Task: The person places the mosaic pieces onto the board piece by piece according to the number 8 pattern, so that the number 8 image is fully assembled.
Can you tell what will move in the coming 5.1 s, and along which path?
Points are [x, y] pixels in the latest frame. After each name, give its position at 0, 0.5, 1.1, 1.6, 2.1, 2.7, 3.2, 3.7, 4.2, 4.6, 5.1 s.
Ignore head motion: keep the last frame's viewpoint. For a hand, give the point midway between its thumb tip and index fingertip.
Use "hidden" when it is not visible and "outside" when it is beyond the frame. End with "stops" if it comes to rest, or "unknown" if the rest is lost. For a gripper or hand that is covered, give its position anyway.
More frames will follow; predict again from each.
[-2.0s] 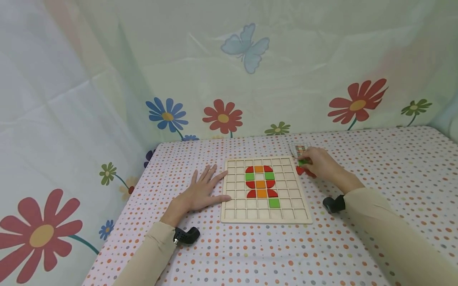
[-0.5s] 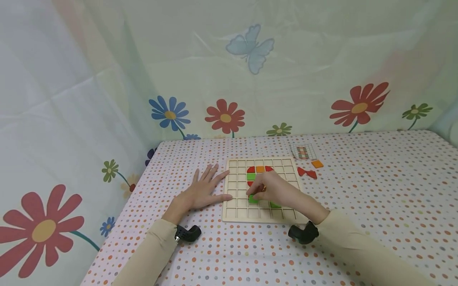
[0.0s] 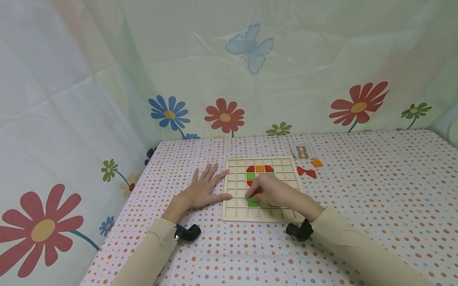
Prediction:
orange square tile: [316, 163] [316, 163] [316, 163] [318, 164] [320, 164] [322, 167] [281, 188] [266, 212] stops
right hand: [258, 200] [258, 201] [279, 196] [322, 164] [329, 164] [331, 167] [290, 189] [271, 211] [270, 212] [271, 213] [310, 178]

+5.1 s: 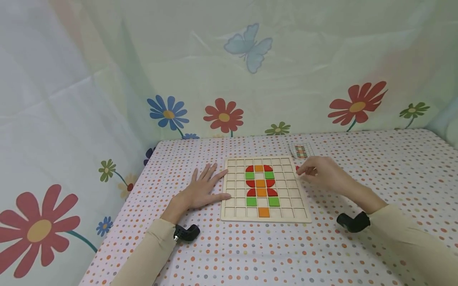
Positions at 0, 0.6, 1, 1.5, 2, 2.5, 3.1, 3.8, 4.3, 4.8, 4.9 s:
red quarter-circle tile: [311, 172] [312, 171] [313, 173] [290, 181] [252, 208] stops
right hand: [309, 178] [322, 174] [322, 176] [295, 185] [258, 210] [259, 211] [260, 211] [301, 169] [306, 167] [309, 172] [310, 172]

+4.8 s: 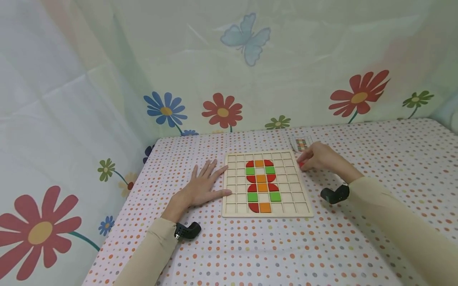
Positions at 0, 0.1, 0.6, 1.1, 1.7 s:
red quarter-circle tile: [301, 164] [301, 164] [292, 179] [280, 197] [276, 207]
right hand: [310, 166] [311, 166] [305, 183] [289, 201] [285, 206]

